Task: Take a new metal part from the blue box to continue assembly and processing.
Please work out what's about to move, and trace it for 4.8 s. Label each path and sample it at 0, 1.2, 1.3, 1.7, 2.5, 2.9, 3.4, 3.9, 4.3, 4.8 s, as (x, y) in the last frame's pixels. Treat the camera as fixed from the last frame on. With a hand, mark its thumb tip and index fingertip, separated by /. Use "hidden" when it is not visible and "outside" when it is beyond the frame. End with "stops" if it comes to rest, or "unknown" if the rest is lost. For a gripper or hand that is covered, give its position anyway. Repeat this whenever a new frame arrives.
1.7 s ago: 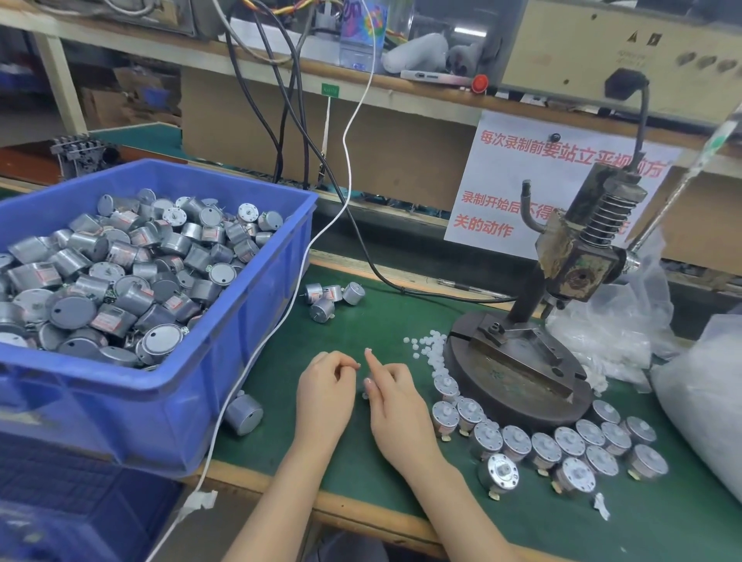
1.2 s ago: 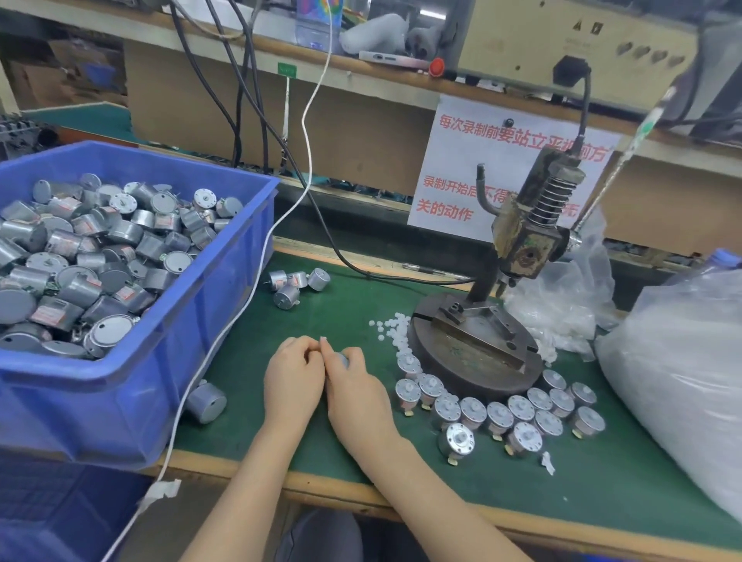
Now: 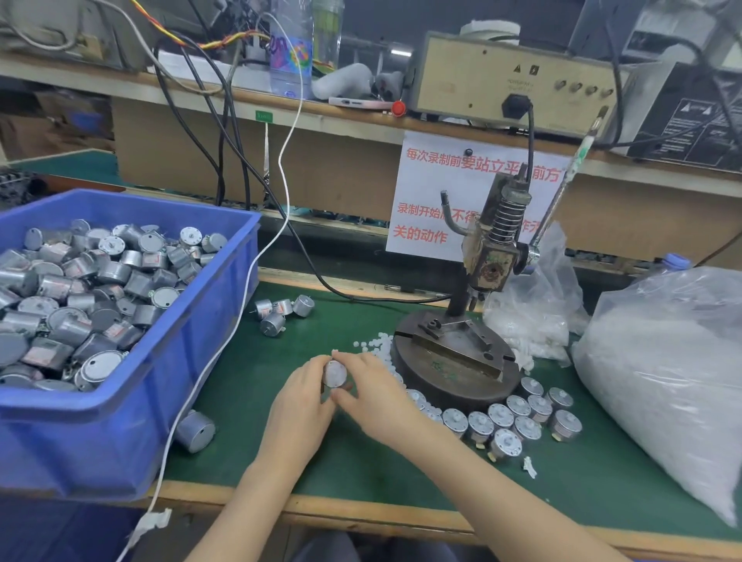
small silver cylindrical motor: (335, 373) (463, 327) (464, 328) (463, 330) (463, 330) (463, 330) (461, 332) (366, 379) (349, 402) (349, 402)
metal lever of the hand press: (568, 177) (568, 177) (568, 177) (568, 177) (615, 230) (564, 181) stops
left hand: (331, 393)/(338, 367) (282, 377)/(282, 353) (282, 377)/(283, 352) (283, 379)/(291, 357) (285, 381)/(295, 361) (284, 381)/(296, 363) stops
right hand: (333, 384)/(331, 345) (452, 331)/(464, 317) (451, 328)/(466, 318) (517, 288)/(516, 274) (588, 231)/(603, 219) (540, 281)/(550, 264) (453, 332)/(460, 320) (346, 387)/(345, 357) (350, 357)/(354, 347) (371, 347)/(370, 346)

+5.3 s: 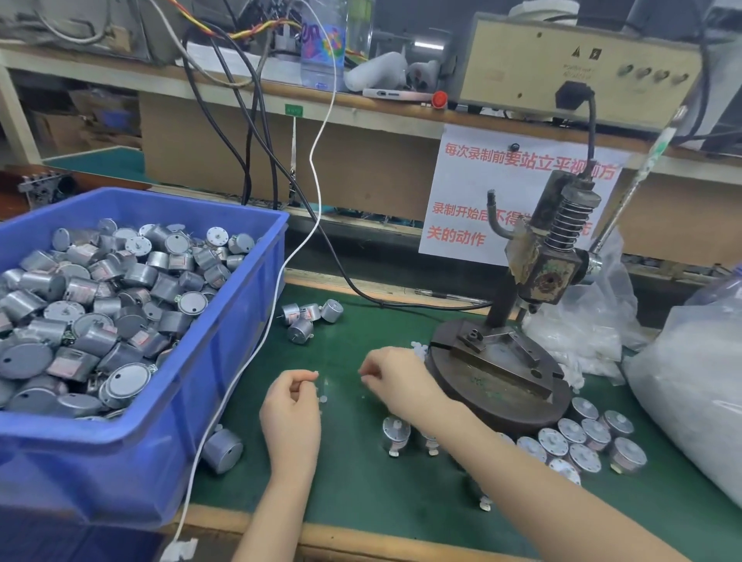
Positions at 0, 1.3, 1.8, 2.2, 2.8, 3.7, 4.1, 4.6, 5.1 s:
small silver cylindrical motor: (300, 331) (299, 332) (316, 343) (331, 352) (342, 402) hidden hidden (357, 421) (443, 362)
left hand: (301, 390)/(319, 377) (346, 415)/(342, 414) (343, 409)/(341, 412) (339, 408)/(337, 413) (321, 394)/(330, 395) (308, 391)/(320, 392) (309, 391)/(319, 395) (302, 395)/(319, 394) (301, 395)/(319, 392)
right hand: (367, 369)/(362, 367) (296, 335)/(303, 324) (292, 335)/(300, 311) (309, 358)/(328, 342) (332, 394)/(324, 367) (318, 409)/(313, 367) (314, 416)/(308, 373) (339, 426)/(355, 401) (425, 365)/(431, 349)

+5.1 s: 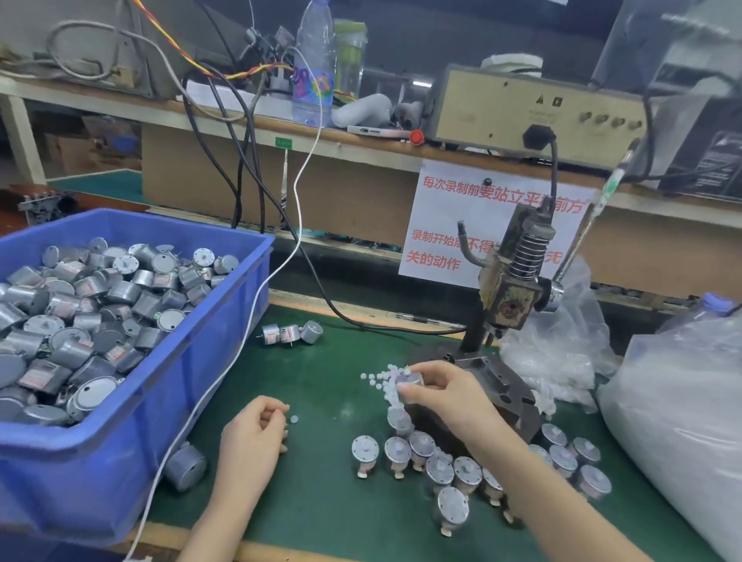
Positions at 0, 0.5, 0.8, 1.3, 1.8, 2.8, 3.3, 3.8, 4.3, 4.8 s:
small silver cylindrical motor: (408, 384) (480, 369) (480, 365) (480, 369) (480, 369) (479, 369) (439, 421) (414, 487) stops
metal lever of the hand press: (597, 209) (597, 209) (597, 209) (597, 209) (616, 222) (596, 215) stops
left hand: (273, 414)/(290, 412) (273, 414)/(290, 413) (273, 413)/(290, 412) (274, 413)/(292, 414) (274, 416)/(291, 414) (284, 418)/(298, 419) (284, 417)/(298, 418) (323, 393)/(337, 393) (377, 386)/(379, 385) (359, 388)/(357, 384)
right hand: (393, 387)/(401, 371) (464, 367)/(486, 362) (458, 358)/(488, 362) (547, 320)/(549, 296) (627, 201)/(626, 183) (472, 374)/(485, 346) (418, 418)/(421, 397) (380, 473)/(394, 455) (382, 402)/(377, 395) (367, 382)/(362, 382)

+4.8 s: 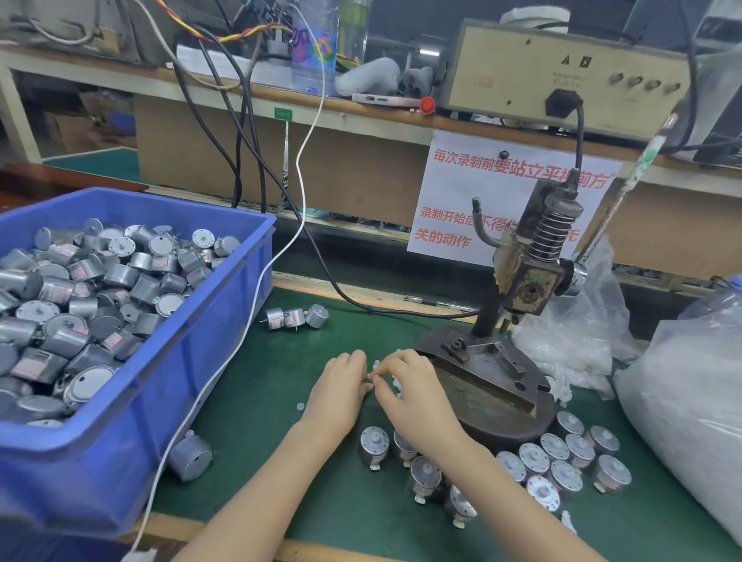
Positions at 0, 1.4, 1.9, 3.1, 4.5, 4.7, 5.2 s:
small silver cylindrical motor: (317, 316) (309, 317) (320, 328) (352, 391) (337, 402) (333, 399) (344, 393)
left hand: (366, 374)/(364, 370) (338, 391)/(345, 383) (346, 394)/(353, 390) (318, 382)/(322, 390) stops
right hand: (374, 369)/(369, 368) (317, 328)/(311, 291) (329, 330)/(326, 314) (345, 378)/(348, 348) (334, 395)/(329, 367) (332, 396)/(326, 360) (328, 398)/(322, 362)

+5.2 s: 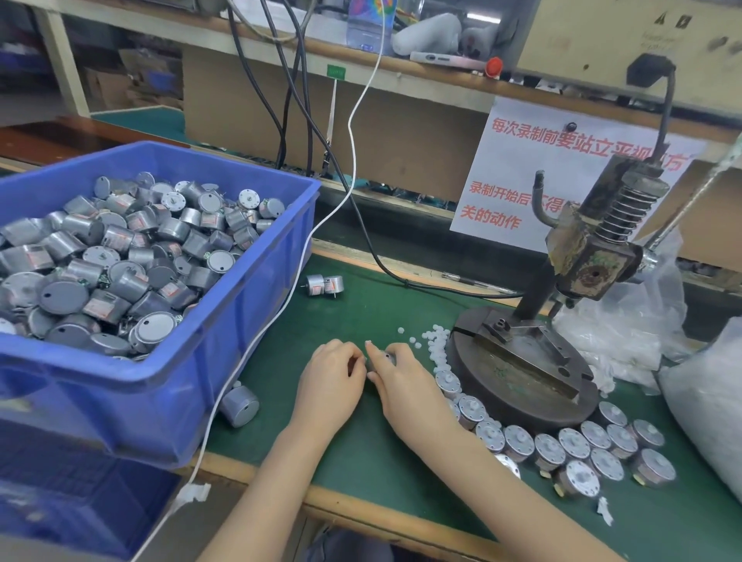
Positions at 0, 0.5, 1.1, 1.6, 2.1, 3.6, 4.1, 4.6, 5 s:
small silver cylindrical motor: (388, 360) (386, 370) (433, 356) (565, 345) (555, 338) (550, 342) (550, 342) (550, 342) (543, 341)
metal lever of the hand press: (703, 188) (703, 188) (703, 188) (703, 188) (703, 188) outside outside (721, 173) (721, 173)
left hand: (359, 349)/(360, 361) (355, 354)/(359, 361) (356, 358)/(363, 368) (355, 362)/(366, 372) (355, 362)/(366, 372) (359, 376)/(358, 379) (357, 379)/(357, 381) (357, 374)/(360, 377) (358, 373)/(361, 375)
right hand: (367, 365)/(362, 330) (375, 373)/(381, 347) (401, 368)/(415, 348) (530, 338)/(544, 331) (528, 333)/(544, 324) outside outside (559, 329)/(555, 320) (532, 338)/(540, 324)

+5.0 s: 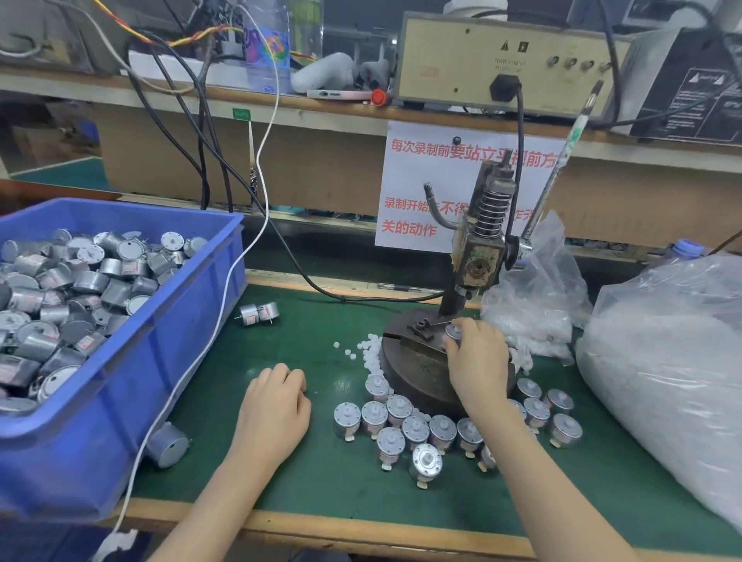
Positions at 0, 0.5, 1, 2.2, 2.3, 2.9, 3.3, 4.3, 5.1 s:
small silver cylindrical motor: (453, 333) (345, 379) (347, 399) hidden hidden hidden hidden hidden hidden
small silver cylindrical motor: (268, 311) (268, 311) (268, 311) hidden hidden (296, 339) (322, 373) (315, 384) (299, 385)
left hand: (293, 392)/(297, 394) (293, 406)/(296, 406) (302, 363)/(310, 362) (286, 368)/(282, 378) (291, 366)/(285, 376) (307, 382)/(307, 386) (311, 385)/(315, 382) (285, 373)/(292, 379) (283, 374)/(292, 379)
right hand: (450, 331)/(457, 318) (334, 377)/(334, 356) (342, 342)/(347, 348) (273, 318)/(269, 304) (279, 321)/(275, 309) (284, 337)/(293, 324) (314, 359)/(316, 342) (303, 374)/(308, 348) (289, 384)/(287, 347)

